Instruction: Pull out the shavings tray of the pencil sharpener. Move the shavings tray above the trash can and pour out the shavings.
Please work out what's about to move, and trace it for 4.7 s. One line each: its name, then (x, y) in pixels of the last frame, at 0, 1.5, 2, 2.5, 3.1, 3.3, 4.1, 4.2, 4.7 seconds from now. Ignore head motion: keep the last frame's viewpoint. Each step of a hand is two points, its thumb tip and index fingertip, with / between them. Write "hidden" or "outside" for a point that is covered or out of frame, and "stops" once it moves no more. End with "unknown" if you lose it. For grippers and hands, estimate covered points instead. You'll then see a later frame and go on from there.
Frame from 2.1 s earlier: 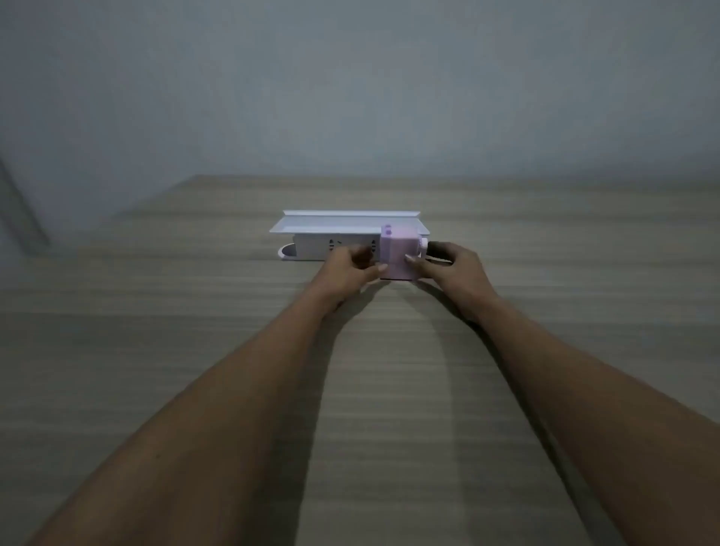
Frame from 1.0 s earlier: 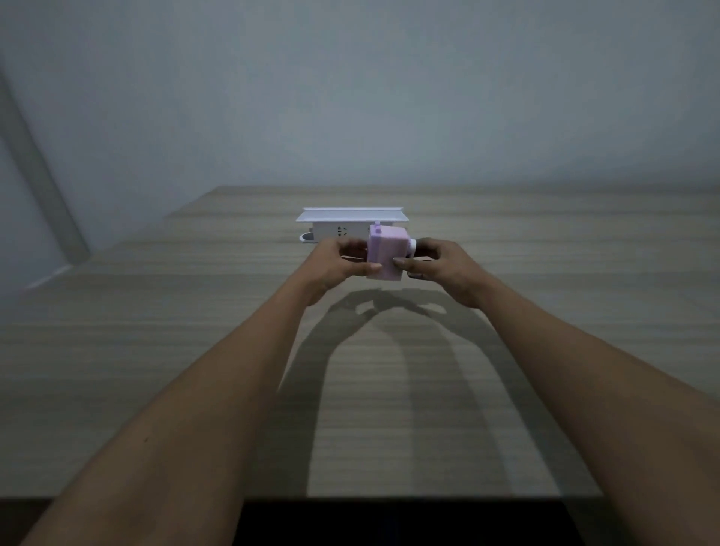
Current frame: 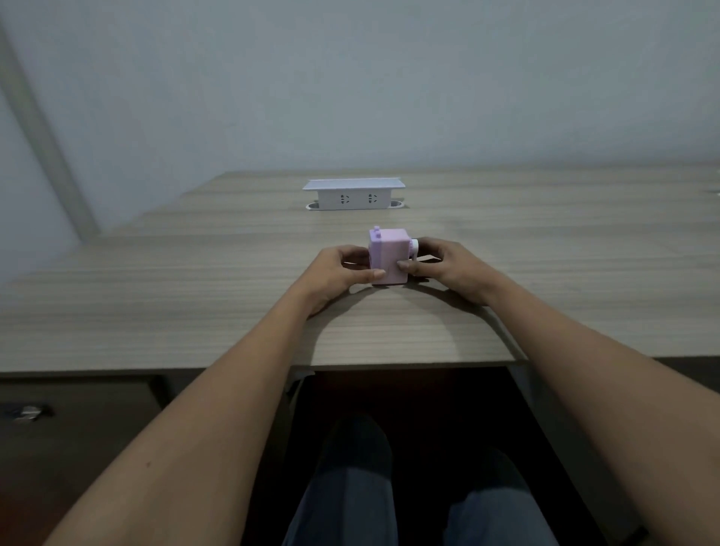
translucent pink shavings tray: (381, 274) (471, 194) outside outside outside outside outside outside outside
left hand: (381, 277)/(377, 255) (458, 203)/(452, 181) (714, 238)/(694, 211) outside outside outside outside outside outside
right hand: (404, 267)/(398, 252) (486, 197)/(481, 185) outside outside outside outside outside outside outside

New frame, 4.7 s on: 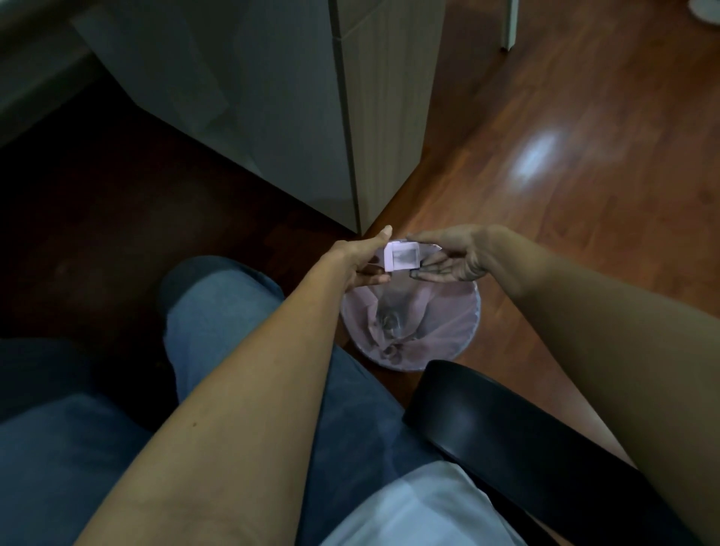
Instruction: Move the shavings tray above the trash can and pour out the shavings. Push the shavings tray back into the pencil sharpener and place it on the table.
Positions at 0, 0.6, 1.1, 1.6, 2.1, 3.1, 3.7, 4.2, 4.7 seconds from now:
translucent pink shavings tray: (402, 256) (389, 233) (380, 129) outside outside hidden outside outside outside
left hand: (396, 227)/(385, 252) (380, 246)/(369, 227) (375, 162)/(357, 123) outside unknown
right hand: (401, 241)/(414, 270) (413, 238)/(402, 226) (401, 160)/(392, 118) outside outside outside outside outside outside

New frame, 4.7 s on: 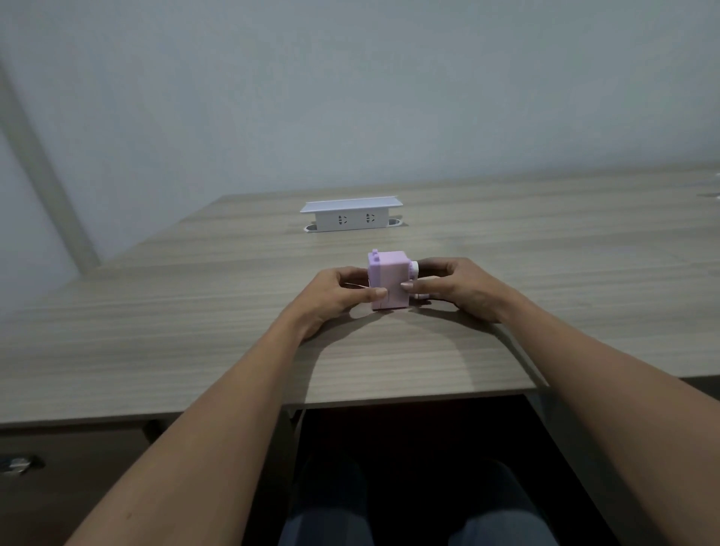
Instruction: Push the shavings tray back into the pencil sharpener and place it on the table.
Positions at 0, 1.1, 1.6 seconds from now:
pink pencil sharpener: (389, 279) (393, 213) (391, 216)
translucent pink shavings tray: (381, 298) (387, 225) (386, 227)
left hand: (383, 294)/(383, 275) (387, 222)/(385, 213) (386, 223)/(383, 218)
right hand: (408, 287)/(400, 274) (405, 219)/(404, 209) (402, 221)/(401, 213)

